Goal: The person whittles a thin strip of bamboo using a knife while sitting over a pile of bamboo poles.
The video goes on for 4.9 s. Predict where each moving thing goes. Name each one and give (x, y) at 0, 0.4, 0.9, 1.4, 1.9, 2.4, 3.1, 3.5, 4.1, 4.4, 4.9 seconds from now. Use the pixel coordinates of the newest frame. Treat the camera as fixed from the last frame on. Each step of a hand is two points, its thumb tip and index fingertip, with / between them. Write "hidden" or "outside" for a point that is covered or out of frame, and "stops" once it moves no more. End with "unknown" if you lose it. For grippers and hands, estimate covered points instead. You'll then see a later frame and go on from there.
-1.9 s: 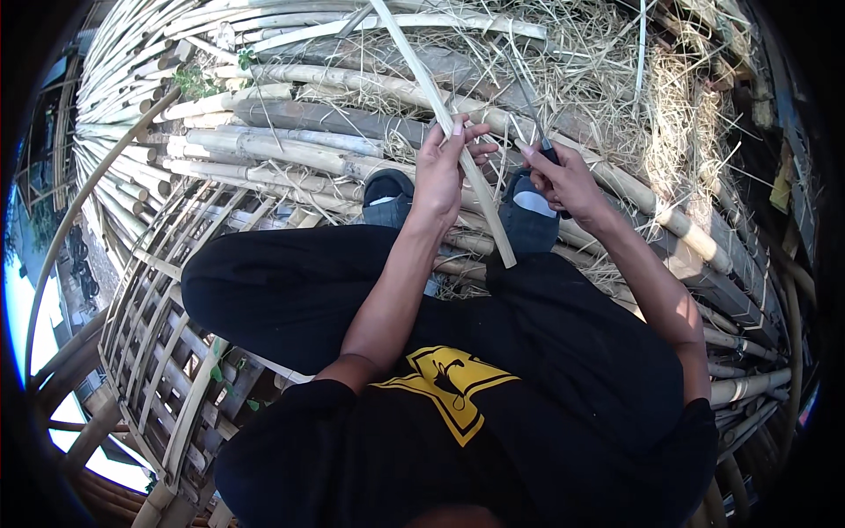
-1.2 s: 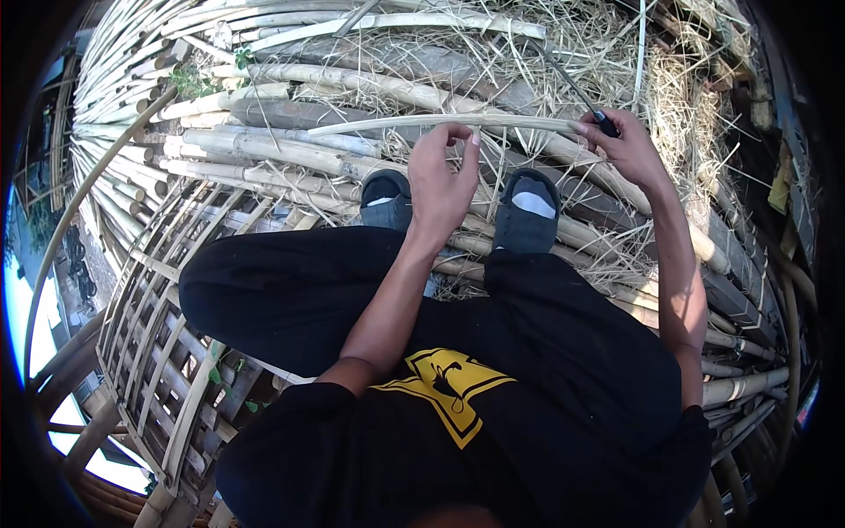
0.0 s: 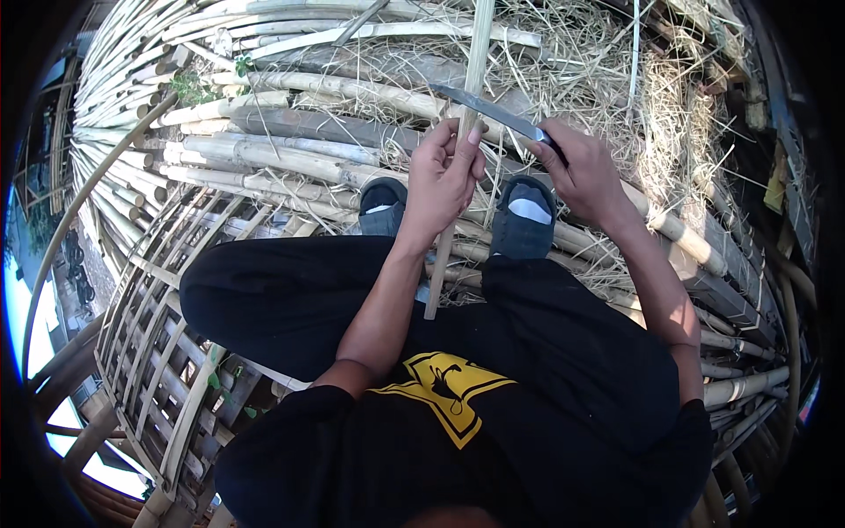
thin pale bamboo strip: (466, 136) (478, 188) (480, 195) (474, 203) (474, 206) (469, 209) (470, 198) (473, 201) (477, 198) (475, 203) (465, 200)
black-handled knife: (508, 120) (504, 140) (535, 121) (510, 139) (507, 152) (524, 130) (503, 151) (515, 149) (530, 125) (514, 146) (649, 70)
left hand: (468, 128)/(478, 130) (496, 159)/(505, 169) (502, 169)/(503, 182) (493, 162)/(499, 173) (498, 166)/(501, 177) (499, 172)/(498, 182) (496, 164)/(503, 165) (500, 166)/(502, 169) (497, 160)/(507, 174) (500, 165)/(504, 179) (485, 165)/(492, 179)
right hand: (529, 144)/(545, 141) (526, 151)/(545, 160) (550, 135)/(565, 144) (526, 149)/(548, 159) (523, 160)/(546, 173) (564, 126)/(579, 134) (520, 163)/(536, 172) (529, 162)/(543, 170) (549, 137)/(562, 156) (532, 154)/(550, 169) (644, 76)/(650, 100)

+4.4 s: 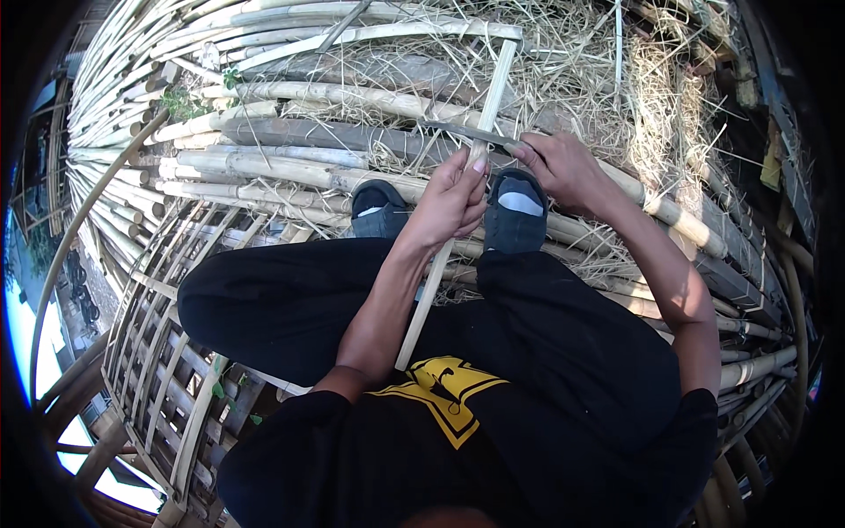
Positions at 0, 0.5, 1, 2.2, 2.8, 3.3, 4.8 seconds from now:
thin pale bamboo strip: (462, 199) (450, 197) (461, 205) (518, 154) (488, 130) (485, 132) (493, 147)
black-handled knife: (499, 140) (633, 53) (503, 128) (590, 65) (506, 129) (491, 153) (517, 143)
left hand: (484, 159)/(489, 173) (469, 160)/(477, 174) (486, 163)/(493, 179) (506, 176)/(519, 187) (480, 166)/(485, 177) (477, 165)/(478, 174) (485, 172)/(481, 168)
right hand: (516, 146)/(537, 161) (628, 59)/(636, 84) (521, 136)/(538, 148) (561, 68)/(578, 87) (517, 141)/(531, 148) (505, 164)/(522, 170) (530, 142)/(545, 147)

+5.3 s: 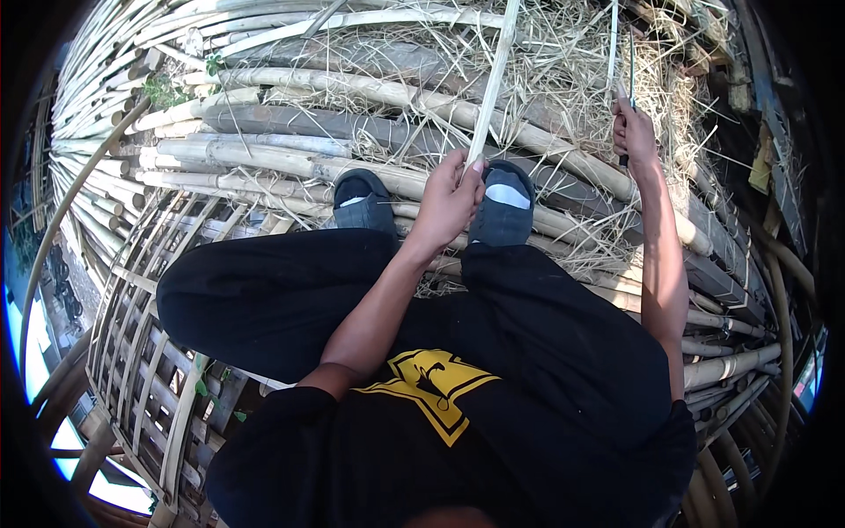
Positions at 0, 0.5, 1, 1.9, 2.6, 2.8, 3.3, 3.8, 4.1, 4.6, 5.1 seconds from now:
thin pale bamboo strip: (481, 135) (420, 99) (383, 128) (477, 139) (470, 138) (474, 140) (462, 124) (450, 126) (471, 119) (467, 126) (476, 141)
black-handled knife: (630, 95) (500, 100) (525, 106) (660, 64) (488, 145) (501, 146) (496, 114) (680, 55) (569, 71) (504, 111) (500, 129)
left hand: (483, 164)/(487, 169) (468, 142)/(470, 128) (464, 140)/(463, 137) (479, 157)/(466, 154) (477, 154)/(478, 160) (482, 155)/(482, 162) (472, 134)/(471, 145) (457, 154)/(461, 161) (474, 143)/(479, 153) (475, 140)/(475, 144) (479, 157)/(474, 158)
right hand: (619, 92)/(615, 115) (490, 127)/(486, 138) (505, 144)/(513, 149) (640, 66)/(629, 81) (503, 157)/(519, 164) (512, 152)/(526, 155) (509, 119)/(524, 119) (678, 66)/(675, 75) (566, 86)/(601, 109) (506, 126)/(531, 129) (517, 132)/(525, 131)

